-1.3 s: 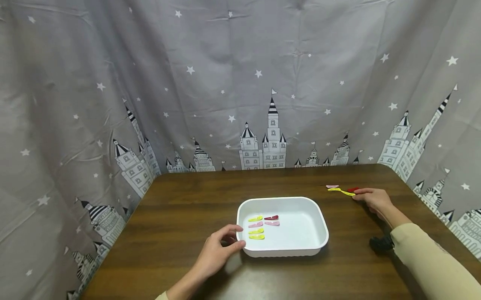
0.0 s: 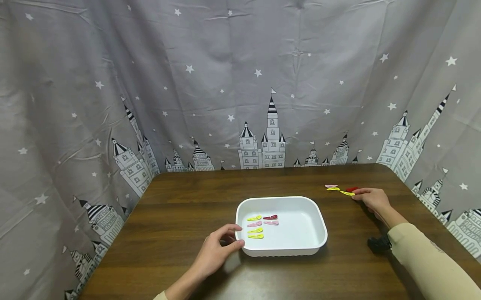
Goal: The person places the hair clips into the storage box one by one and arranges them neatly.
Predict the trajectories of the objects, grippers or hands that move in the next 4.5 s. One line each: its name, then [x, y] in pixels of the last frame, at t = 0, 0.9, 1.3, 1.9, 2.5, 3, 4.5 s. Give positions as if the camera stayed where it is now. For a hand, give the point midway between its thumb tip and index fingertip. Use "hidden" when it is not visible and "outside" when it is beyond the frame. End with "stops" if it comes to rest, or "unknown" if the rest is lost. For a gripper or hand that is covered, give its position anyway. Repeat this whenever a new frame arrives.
yellow hair clip: [347, 193] [349, 193] [349, 192] [341, 186] [332, 183] [319, 183] [284, 205]
right hand: [343, 195] [344, 195] [344, 194] [337, 188] [327, 183] [315, 184] [280, 205]

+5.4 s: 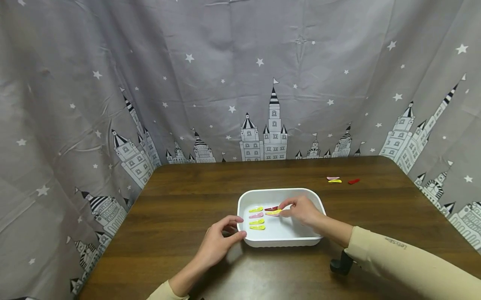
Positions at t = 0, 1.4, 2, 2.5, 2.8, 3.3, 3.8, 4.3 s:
right hand: [270, 212] [270, 220] [271, 220] [270, 216] [274, 206] [292, 186] [315, 173] [333, 172]

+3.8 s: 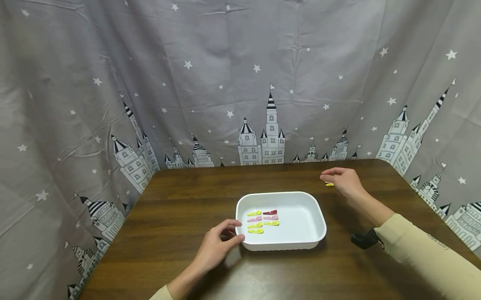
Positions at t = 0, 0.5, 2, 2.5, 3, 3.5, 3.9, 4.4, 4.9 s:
right hand: [312, 175] [330, 175] [343, 186] [338, 185] [343, 185] stops

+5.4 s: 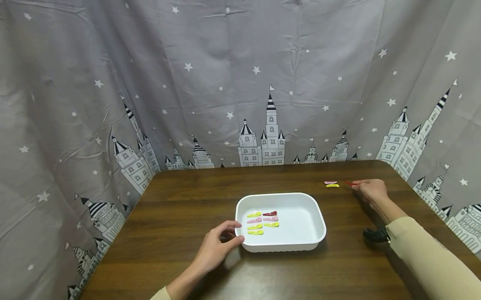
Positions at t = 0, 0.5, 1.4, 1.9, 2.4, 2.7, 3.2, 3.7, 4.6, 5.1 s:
red hair clip: [356, 182] [344, 182] [323, 185] [306, 193] [290, 202] [283, 207] [275, 214] [272, 222] [271, 229] [271, 229]
right hand: [342, 185] [335, 183] [316, 186] [301, 193] [287, 202] [279, 207] [271, 215] [267, 221] [268, 230] [268, 228]

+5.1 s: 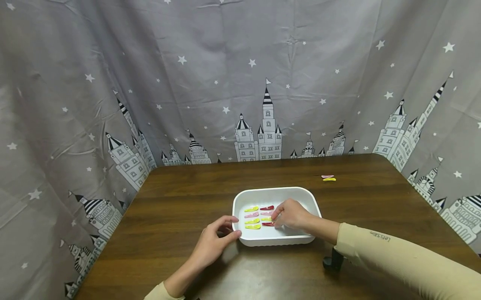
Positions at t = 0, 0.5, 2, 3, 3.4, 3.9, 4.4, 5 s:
right hand: [265, 223] [268, 211] [307, 175] [326, 179] stops

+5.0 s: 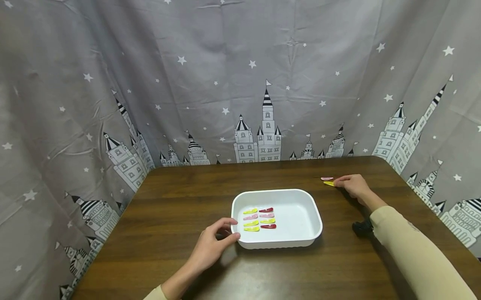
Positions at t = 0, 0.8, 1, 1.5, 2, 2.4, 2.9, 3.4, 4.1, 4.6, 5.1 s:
yellow hair clip: [329, 183] [330, 183] [330, 184] [330, 184] [330, 184] [328, 181] [325, 179] [317, 181] [307, 184] [298, 190] [287, 198]
right hand: [325, 183] [325, 185] [325, 185] [325, 185] [326, 185] [324, 182] [321, 180] [313, 182] [304, 185] [295, 190] [284, 199]

